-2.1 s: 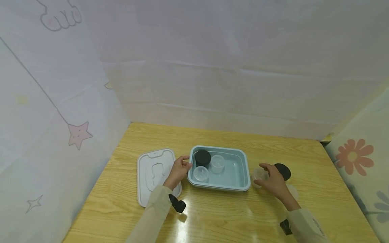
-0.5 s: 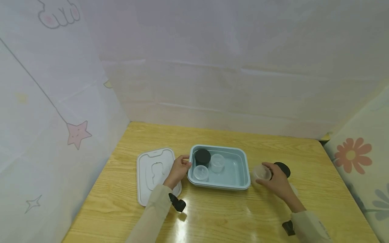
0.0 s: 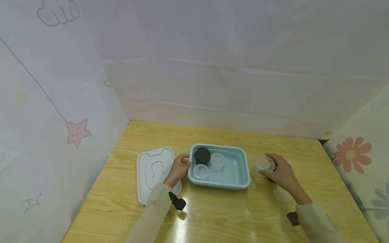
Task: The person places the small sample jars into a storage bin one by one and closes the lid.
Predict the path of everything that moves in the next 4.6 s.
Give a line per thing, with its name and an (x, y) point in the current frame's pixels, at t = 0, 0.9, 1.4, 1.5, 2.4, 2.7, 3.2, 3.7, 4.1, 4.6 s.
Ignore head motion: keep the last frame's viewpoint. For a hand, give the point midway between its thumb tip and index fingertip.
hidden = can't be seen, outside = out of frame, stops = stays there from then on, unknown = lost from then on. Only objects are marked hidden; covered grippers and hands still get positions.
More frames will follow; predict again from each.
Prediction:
small clear plastic jar: (264, 165) (254, 157) (245, 160) (243, 160) (234, 164) (229, 167) (224, 170) (221, 171) (219, 171) (219, 173)
right hand: (268, 164) (256, 155) (247, 158) (246, 158) (236, 164) (231, 166) (226, 169) (223, 170) (221, 171) (219, 173)

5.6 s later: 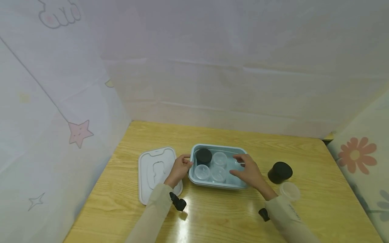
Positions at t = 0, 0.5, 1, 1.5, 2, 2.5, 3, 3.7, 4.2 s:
small black jar: (280, 172) (280, 172) (280, 172) (280, 172) (281, 172) (279, 173) (273, 171) (265, 161) (257, 153)
right hand: (236, 165) (262, 162) (277, 163) (284, 167) (284, 169) (283, 170) (277, 167) (268, 157) (261, 148)

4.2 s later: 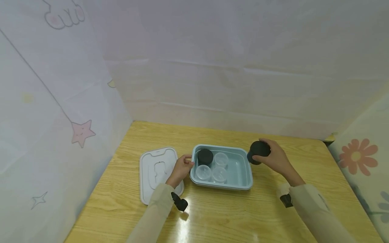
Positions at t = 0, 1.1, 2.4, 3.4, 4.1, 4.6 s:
small black jar: (258, 153) (242, 154) (235, 162) stops
right hand: (262, 148) (244, 150) (241, 157) (271, 168) (287, 181) (293, 189)

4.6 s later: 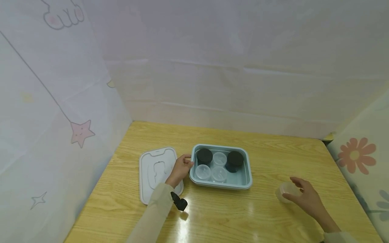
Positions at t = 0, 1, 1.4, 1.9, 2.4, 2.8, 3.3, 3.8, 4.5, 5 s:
small clear plastic jar: (287, 192) (282, 190) (278, 182) (275, 172) (269, 166) (260, 164) (251, 165) (243, 168) (240, 172) (238, 175)
right hand: (292, 188) (285, 188) (280, 180) (277, 169) (270, 163) (261, 161) (252, 161) (244, 165) (241, 170) (240, 173)

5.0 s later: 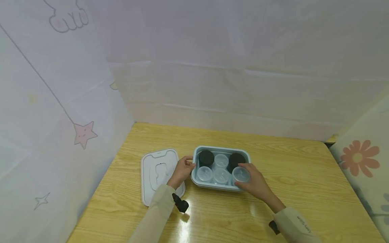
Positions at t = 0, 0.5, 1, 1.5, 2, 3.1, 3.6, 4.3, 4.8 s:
left hand: (198, 161) (198, 162) (198, 162) (198, 162) (197, 161) (156, 154) (144, 151) (145, 152) (142, 157)
right hand: (241, 175) (242, 175) (242, 174) (243, 174) (244, 173) (204, 193) (194, 196) (190, 197) (188, 196)

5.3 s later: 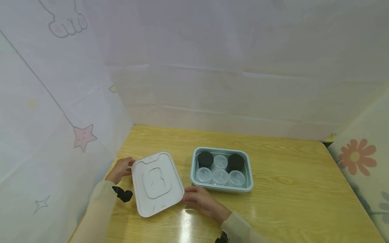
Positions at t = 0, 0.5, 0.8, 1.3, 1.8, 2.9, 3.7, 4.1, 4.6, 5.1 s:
white storage bin lid: (157, 183) (158, 184) (167, 182) (188, 181) (205, 181) (210, 174) (211, 174) (213, 173) (212, 171) (212, 167)
left hand: (137, 161) (137, 165) (143, 165) (159, 169) (173, 173) (177, 163) (179, 166) (177, 164) (176, 158) (177, 152)
right hand: (187, 195) (192, 192) (202, 186) (226, 179) (245, 177) (252, 174) (258, 177) stops

